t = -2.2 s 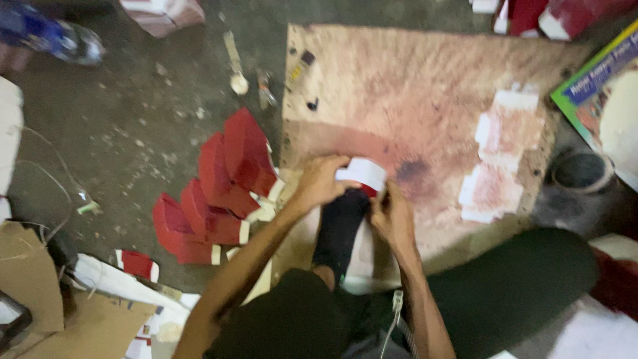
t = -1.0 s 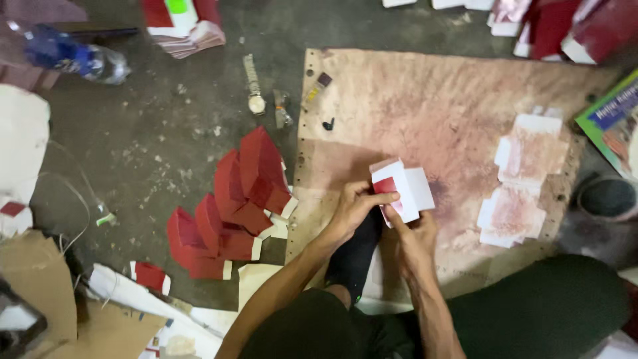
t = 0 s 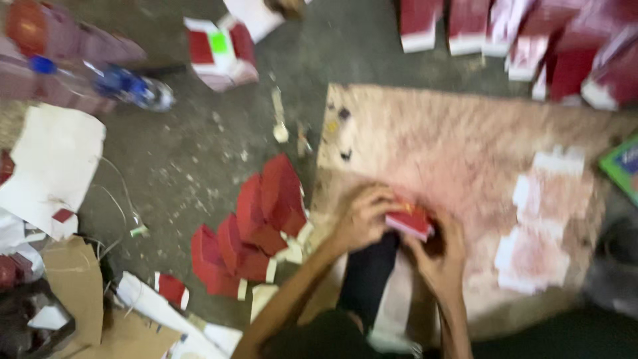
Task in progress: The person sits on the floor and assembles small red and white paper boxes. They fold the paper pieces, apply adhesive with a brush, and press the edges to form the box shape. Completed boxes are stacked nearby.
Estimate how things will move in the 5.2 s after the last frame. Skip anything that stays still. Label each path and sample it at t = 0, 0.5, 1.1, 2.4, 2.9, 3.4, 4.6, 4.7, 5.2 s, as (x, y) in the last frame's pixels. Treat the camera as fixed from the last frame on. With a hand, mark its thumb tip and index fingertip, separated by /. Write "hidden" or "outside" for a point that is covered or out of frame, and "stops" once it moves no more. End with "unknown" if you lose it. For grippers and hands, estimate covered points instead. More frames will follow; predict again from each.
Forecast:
stack of red and white paper box blanks: (409, 221) (433, 236) (421, 228) (404, 230) (414, 235) (415, 239) (449, 239) (449, 242) (438, 235)
left hand: (396, 220)/(405, 200) (415, 254)/(421, 232) (408, 239)/(413, 217) (414, 243)/(410, 230) (405, 242)/(403, 227) (400, 247)/(397, 228) (433, 248)/(431, 225) (432, 252)/(423, 216) (411, 256)/(437, 248)
right hand: (414, 232)/(440, 205) (421, 223)/(446, 205) (420, 208)/(425, 202) (428, 244)/(432, 239) (425, 242)/(430, 242) (422, 248)/(428, 245) (443, 250)/(458, 248) (445, 249)/(468, 244) (449, 244)/(482, 235)

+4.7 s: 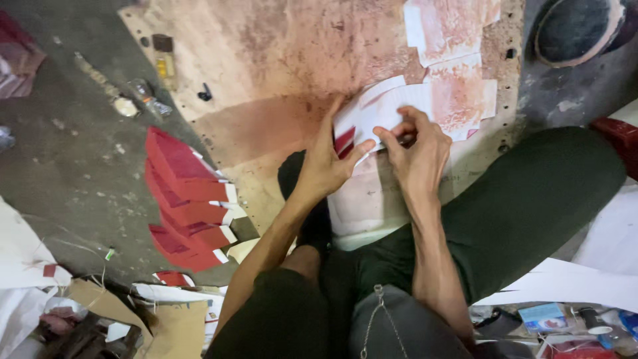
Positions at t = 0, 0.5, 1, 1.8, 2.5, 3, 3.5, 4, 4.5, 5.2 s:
stack of red and white paper box blanks: (379, 116) (365, 113) (369, 107) (379, 104) (378, 108) (369, 116) (371, 120) (365, 105) (370, 115) (363, 124)
dark round glue applicator cup: (578, 28) (578, 28) (578, 28) (578, 28) (570, 21) outside (510, 26) (366, 123) (389, 101) (501, 107)
left hand: (362, 138)/(336, 100) (346, 152)/(366, 130) (352, 151)/(370, 136) (363, 147)/(379, 111) (370, 144)/(366, 125) (362, 151)/(363, 127) (366, 145)/(344, 93) (361, 149)/(330, 92) (360, 149)/(353, 105) (354, 152)/(376, 128)
right hand: (378, 126)/(403, 107) (383, 117)/(416, 87) (378, 108)/(416, 72) (380, 115)/(433, 74) (557, 19)/outside outside unknown

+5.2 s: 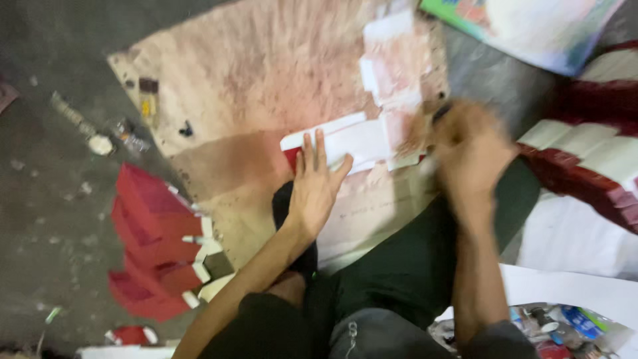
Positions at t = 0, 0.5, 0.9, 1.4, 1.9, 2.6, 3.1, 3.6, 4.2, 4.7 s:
stack of red and white paper box blanks: (337, 144) (349, 131) (342, 132) (349, 141) (337, 147) (338, 139) (348, 130) (357, 128) (358, 142) (367, 142)
dark round glue applicator cup: (451, 122) (467, 78) (349, 142) (360, 146) (393, 130) (393, 163) (369, 157) (492, 89) stops
small bunch of white box blanks with a red panel: hidden hidden hidden hidden hidden hidden hidden hidden (224, 97) (217, 109)
left hand: (330, 169)/(349, 147) (341, 167)/(318, 120) (338, 165)/(315, 114) (327, 153)/(317, 108) (332, 162)/(352, 138) (333, 167)/(336, 126) (337, 163)/(333, 128) (326, 144)/(339, 118) (250, 112)/(220, 76) (341, 149)/(345, 115)
right hand: (462, 109)/(462, 98) (434, 102)/(465, 79) (354, 149)/(372, 124) (348, 140)/(363, 117) (376, 123)/(388, 104) (382, 155)/(403, 133) (356, 160)/(378, 142) (509, 53)/(548, 35) (351, 169)/(374, 126) (372, 166)/(390, 143)

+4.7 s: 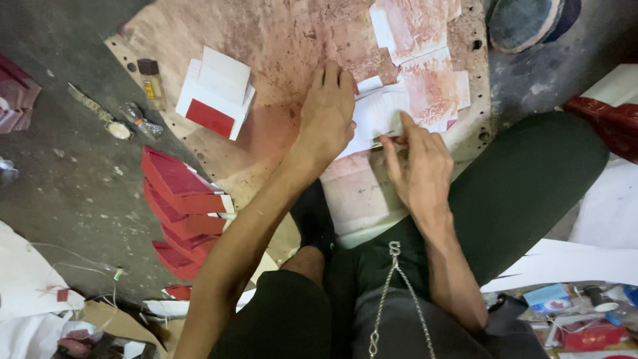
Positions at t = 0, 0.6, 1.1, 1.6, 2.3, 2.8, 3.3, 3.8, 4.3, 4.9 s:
stack of red and white paper box blanks: (377, 115) (384, 116) (369, 128) (374, 127) (327, 160) (299, 147) (303, 153) (283, 140) (309, 138) (316, 138)
left hand: (350, 124)/(351, 86) (352, 109)/(354, 77) (354, 110)/(355, 80) (347, 129)/(349, 95) (309, 179)/(305, 160) (294, 168)/(292, 157) (289, 170)/(287, 157) (274, 163)/(266, 147) (285, 164)/(284, 134) (281, 170)/(287, 138)
right hand: (382, 142)/(402, 115) (378, 134)/(397, 126) (383, 143)/(388, 100) (368, 179)/(377, 175) (321, 174)/(323, 170) (313, 158)/(329, 145) (357, 148)/(360, 143) (359, 137)/(366, 133) (354, 143)/(368, 126) (557, 34)/(569, 25)

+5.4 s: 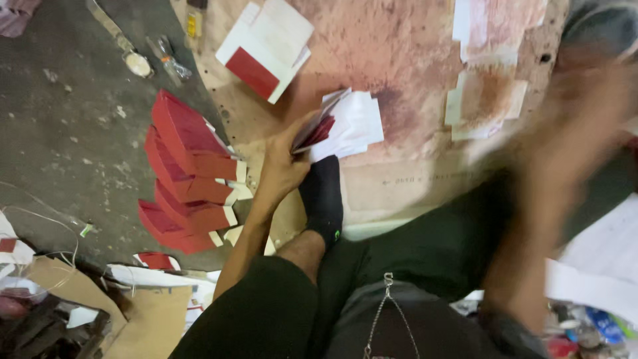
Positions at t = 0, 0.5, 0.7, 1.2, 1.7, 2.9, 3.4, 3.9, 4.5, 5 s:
stack of red and white paper box blanks: (341, 125) (336, 118) (336, 122) (338, 116) (329, 117) (336, 129) (344, 136) (328, 133) (299, 124) (292, 129)
left hand: (303, 151)/(318, 112) (303, 151)/(316, 110) (304, 150)/(314, 110) (303, 150)/(312, 109) (300, 148)/(308, 112) (324, 133)/(318, 115) (319, 133)/(318, 119) (298, 122)/(299, 110) (287, 141)/(282, 121) (276, 140)/(269, 122)
right hand: (448, 114)/(475, 77) (379, 149)/(379, 118) (380, 155)/(379, 126) (382, 161)/(382, 131) (377, 150)/(396, 128) (364, 138)/(363, 132) (367, 140)/(368, 128) (359, 153)/(374, 131) (363, 146)/(372, 138) (392, 149)/(379, 140)

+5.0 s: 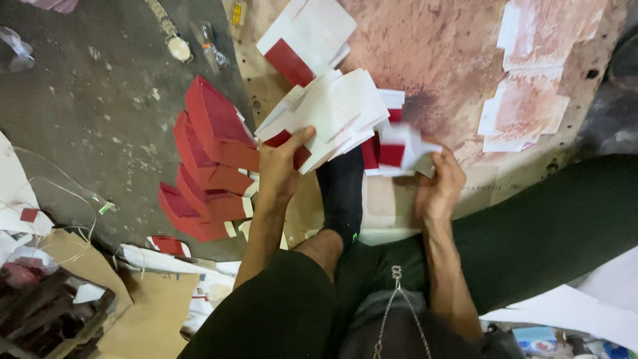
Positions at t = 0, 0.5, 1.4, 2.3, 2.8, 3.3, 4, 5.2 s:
stack of red and white paper box blanks: (324, 118) (349, 119) (371, 132) (375, 135) (370, 150) (364, 147) (366, 129) (382, 145)
single red and white box blank: (405, 150) (384, 144) hidden hidden hidden hidden hidden hidden
left hand: (307, 128)/(301, 108) (326, 137)/(329, 113) (356, 133)/(355, 117) (363, 144)/(362, 135) (353, 148)/(343, 135) (355, 145)/(350, 130) (361, 134)/(359, 112) (359, 152)/(358, 133)
right hand: (423, 150)/(410, 140) (386, 151)/(396, 138) (402, 140)/(402, 135) (411, 155)/(411, 137) (396, 163)/(394, 151) (399, 163)/(400, 147) (402, 154)/(406, 135) (378, 142)/(396, 124)

